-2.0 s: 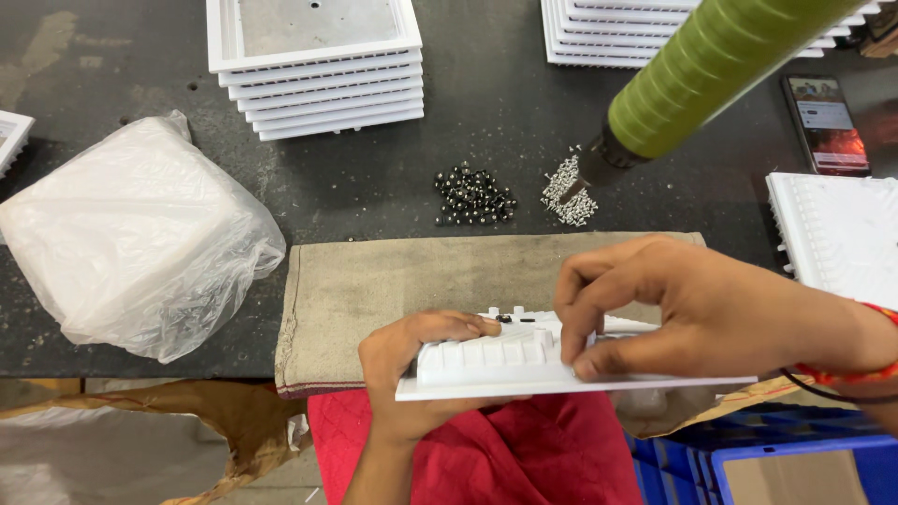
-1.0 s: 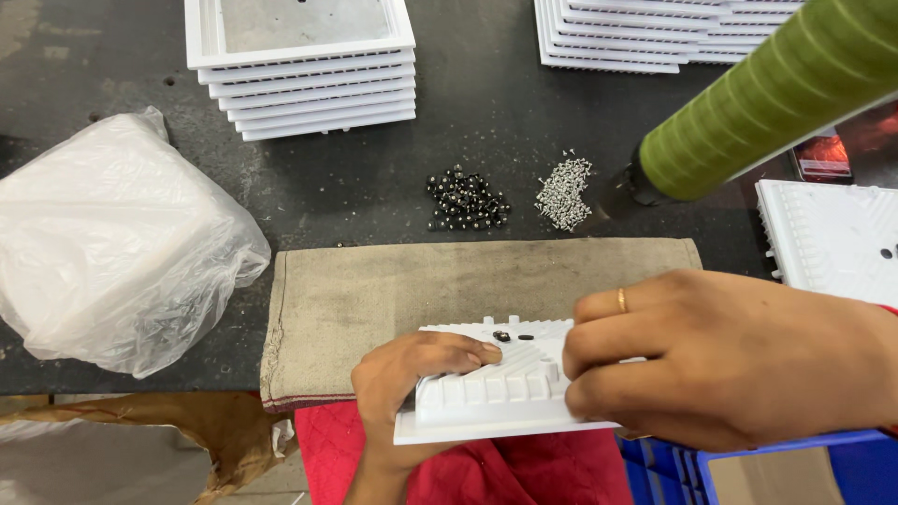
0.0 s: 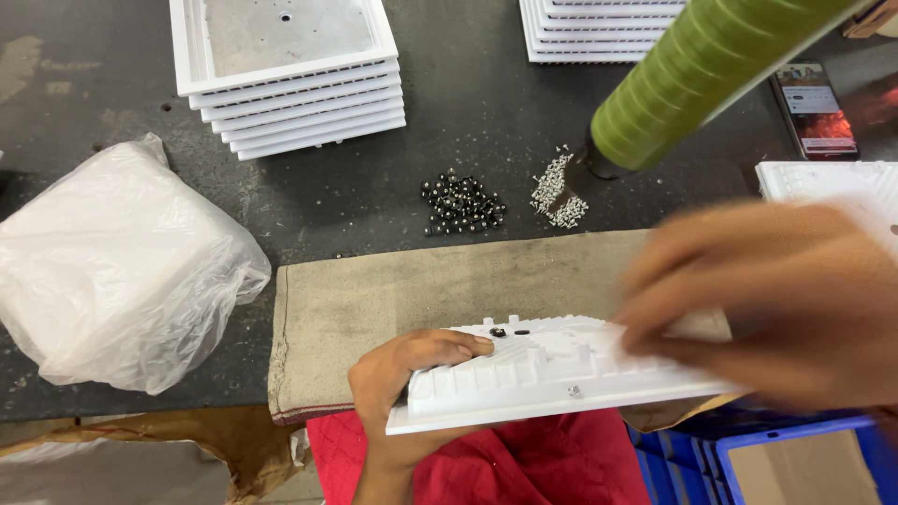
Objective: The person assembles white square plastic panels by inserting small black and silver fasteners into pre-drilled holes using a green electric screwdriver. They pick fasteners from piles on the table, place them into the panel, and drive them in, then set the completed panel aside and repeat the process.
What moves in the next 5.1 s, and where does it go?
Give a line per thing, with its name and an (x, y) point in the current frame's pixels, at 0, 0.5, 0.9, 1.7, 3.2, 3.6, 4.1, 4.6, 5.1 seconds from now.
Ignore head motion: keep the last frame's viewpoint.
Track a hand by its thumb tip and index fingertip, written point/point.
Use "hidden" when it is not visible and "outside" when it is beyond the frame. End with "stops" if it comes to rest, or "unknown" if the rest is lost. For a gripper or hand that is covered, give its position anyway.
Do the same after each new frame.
green electric screwdriver: (681, 77) (831, 203) (801, 289) (797, 279) (671, 9) stops
white square plastic panel: (558, 373) (562, 337) (562, 341) (562, 339) (447, 336) (517, 322) (554, 370) (581, 404) (580, 414)
small silver screw: (574, 390) (566, 338) (571, 344) (569, 341) hidden hidden hidden hidden hidden
left hand: (498, 404)/(463, 355) (510, 364)/(464, 316) (507, 368)/(462, 320) (513, 366)/(467, 317) (317, 407)/(334, 315) (392, 406)/(352, 331) (504, 399)/(483, 347) (526, 448)/(488, 398) (520, 472)/(489, 418)
right hand: (638, 366)/(616, 335) outside/(880, 156) outside/(883, 262) outside/(874, 182) (630, 326)/(649, 304) (631, 402)/(644, 347) (652, 197)/(633, 195) (582, 178)/(588, 164) (618, 205)/(615, 197)

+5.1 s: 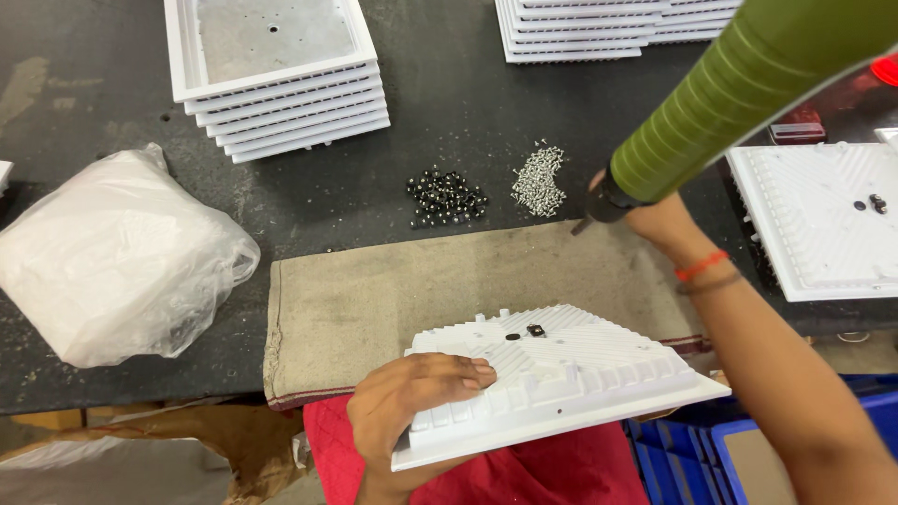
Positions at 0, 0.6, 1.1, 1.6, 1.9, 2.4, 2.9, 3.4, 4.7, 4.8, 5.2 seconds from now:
green electric screwdriver: (723, 98) (723, 98) (723, 98) (723, 98) (770, 104) (783, 264) (761, 256) (740, 219) outside stops
white square plastic panel: (550, 379) (550, 374) (547, 367) (546, 353) (549, 330) (543, 325) (546, 322) (540, 308) outside outside outside
small silver screw: hidden hidden (564, 385) (565, 366) (557, 333) (554, 328) (556, 324) hidden hidden hidden hidden
left hand: (495, 435)/(466, 386) (508, 416)/(468, 366) (510, 407)/(470, 358) (505, 391)/(473, 344) (508, 363)/(469, 317) (507, 357)/(466, 310) (510, 354)/(468, 307) (510, 340)/(468, 297) (475, 318)/(460, 305) (473, 317)/(458, 307) (468, 312)/(454, 308)
right hand: (596, 194)/(593, 186) (569, 395)/(567, 398) (577, 387)/(571, 383) (598, 348)/(598, 326) (732, 159)/(728, 112) (885, 199)/(857, 231) (819, 206)/(805, 232) (723, 182)/(734, 91) unknown

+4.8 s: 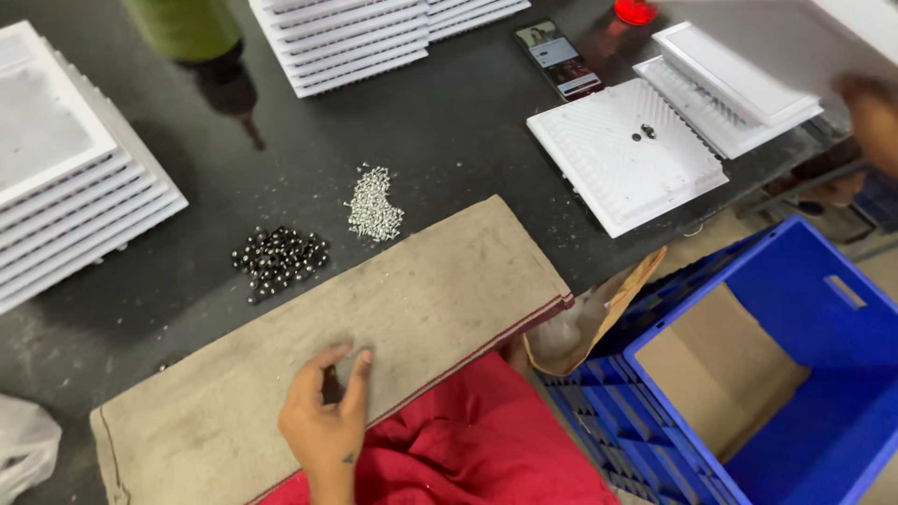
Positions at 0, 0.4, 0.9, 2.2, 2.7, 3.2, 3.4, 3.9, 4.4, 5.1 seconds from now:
green electric screwdriver: (189, 25) (189, 25) (189, 25) (189, 25) (189, 25) (189, 25) (463, 117) (412, 157) (406, 213) (396, 230)
white square plastic panel: (807, 42) (750, 54) (736, 56) hidden hidden hidden hidden hidden hidden hidden
white square plastic panel: (31, 119) (31, 119) (31, 119) outside outside (334, 401) (377, 368) (377, 350) stops
left hand: (361, 357)/(342, 354) (355, 354)/(340, 356) (354, 353)/(341, 355) (60, 186)/(74, 156) outside (326, 502)/(285, 481) (389, 462)/(367, 441) (367, 470)/(377, 452) (275, 277)/(264, 268) (262, 287)/(252, 271)
right hand: (818, 89)/(840, 39) (720, 86)/(748, 49) (686, 82)/(734, 45) (454, 264)/(452, 254) (457, 261)/(454, 252) (553, 158)/(519, 167) (566, 103)/(525, 108) (342, 225)/(351, 201) (356, 253)/(366, 241) (362, 249)/(378, 241)

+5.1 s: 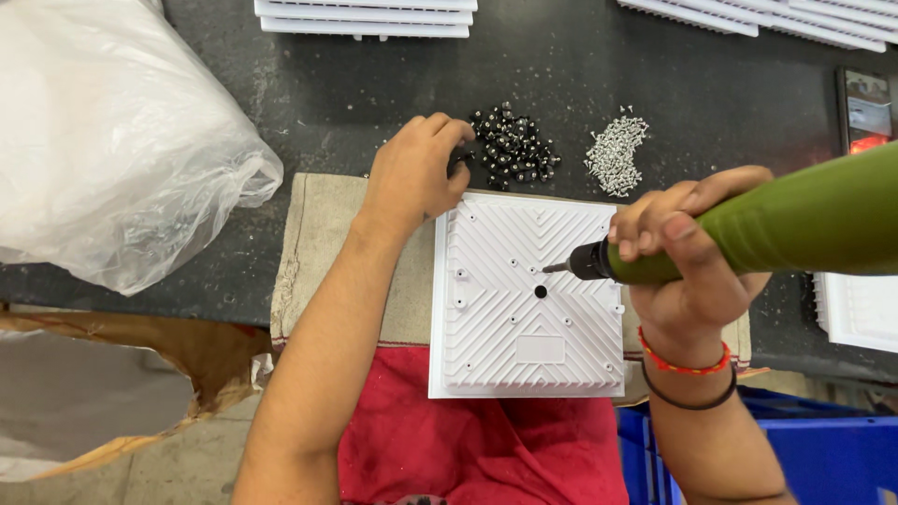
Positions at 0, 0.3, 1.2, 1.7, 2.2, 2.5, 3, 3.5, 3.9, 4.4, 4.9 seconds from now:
green electric screwdriver: (751, 227) (738, 220) (832, 210) (818, 219) (809, 222) (798, 222) (776, 213) (773, 206) (760, 204) (750, 206) (737, 207)
left hand: (460, 168)/(462, 148) (466, 158)/(462, 152) (544, 269)/(544, 259) (536, 277)/(538, 268) (532, 285)/(542, 274) (533, 282)/(540, 273) (533, 282)/(539, 275) (534, 281)/(536, 274) (491, 259)/(506, 250) stops
right hand: (678, 218)/(693, 219) (650, 216)/(670, 212) (688, 214)/(715, 210) (681, 216)/(708, 211) (680, 221)/(706, 218) (672, 220)/(699, 217) (659, 214)/(687, 213) (644, 216)/(677, 209) (653, 207)/(681, 206) (661, 204)/(687, 200) (642, 209)/(668, 202)

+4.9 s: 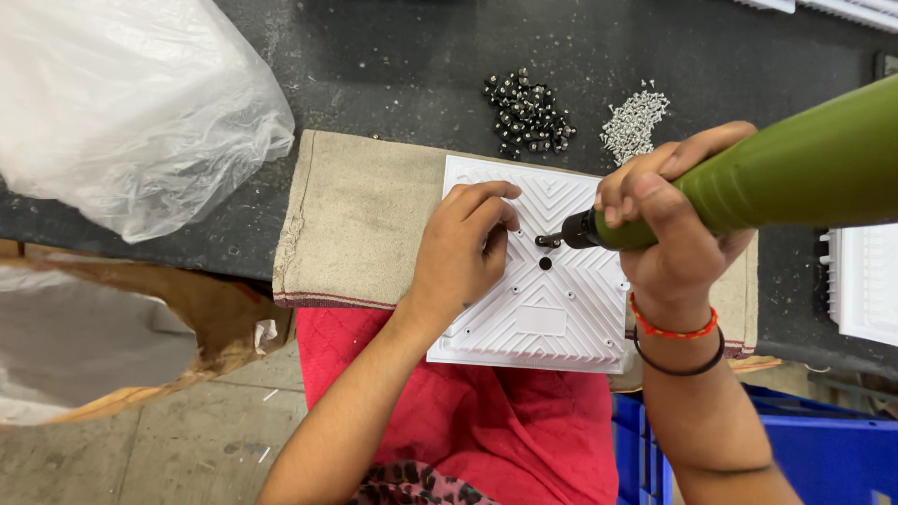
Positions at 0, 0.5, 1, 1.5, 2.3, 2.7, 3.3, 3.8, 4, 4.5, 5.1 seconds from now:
green electric screwdriver: (751, 180) (779, 186) (769, 189) (789, 164) outside outside outside (879, 8) outside (891, 164) (775, 150)
white square plastic panel: (533, 267) (534, 266) (535, 267) (534, 264) (653, 276) (551, 405) (548, 419) (540, 293) (530, 284) (535, 251) (537, 251)
small black clip fastener: (547, 241) (547, 241) (547, 241) (547, 241) (585, 208) (597, 350) (606, 359) (560, 246) (548, 258) (549, 225) (549, 225)
left hand: (496, 231)/(507, 224) (496, 229)/(506, 225) (496, 229)/(506, 224) (513, 351)/(531, 272) (567, 273)/(621, 207) outside/(626, 451) outside/(625, 491) (489, 357)/(539, 326) (482, 348)/(536, 315) (495, 321)/(537, 285) (505, 323)/(540, 288)
right hand: (652, 178)/(679, 171) (701, 170)/(728, 167) (682, 179)/(711, 175) (721, 158)/(746, 156) (867, 252)/(870, 235) (745, 411)/(705, 342) (755, 425)/(707, 357) outside outside outside (701, 135)/(734, 119)

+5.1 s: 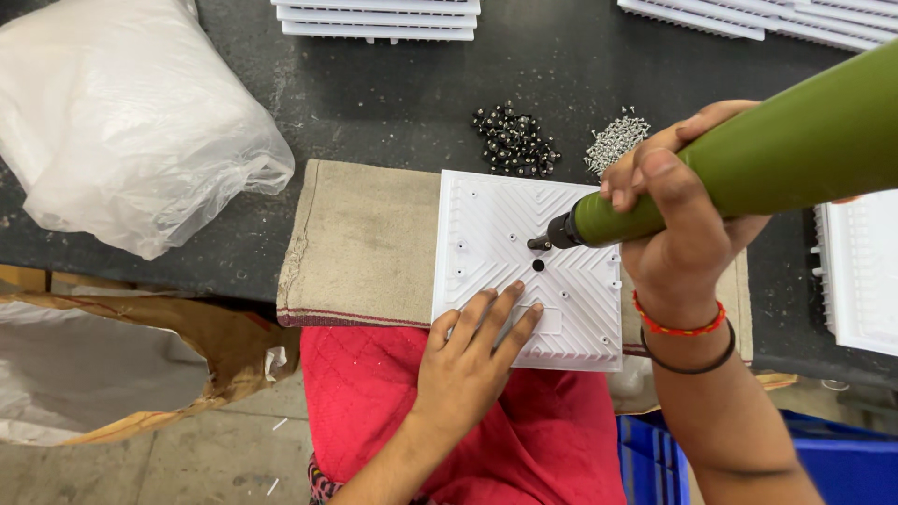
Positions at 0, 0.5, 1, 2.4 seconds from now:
green electric screwdriver: (737, 166) (721, 167) (716, 149) outside
white square plastic panel: (530, 269) (530, 269) (528, 270) (705, 440)
left hand: (502, 340)/(533, 305) (506, 341)/(533, 304) (502, 343)/(532, 305) (531, 404)/(542, 367)
right hand: (665, 154)/(694, 139) (659, 156)/(694, 138) (638, 151)/(674, 127) (657, 360)/(645, 316)

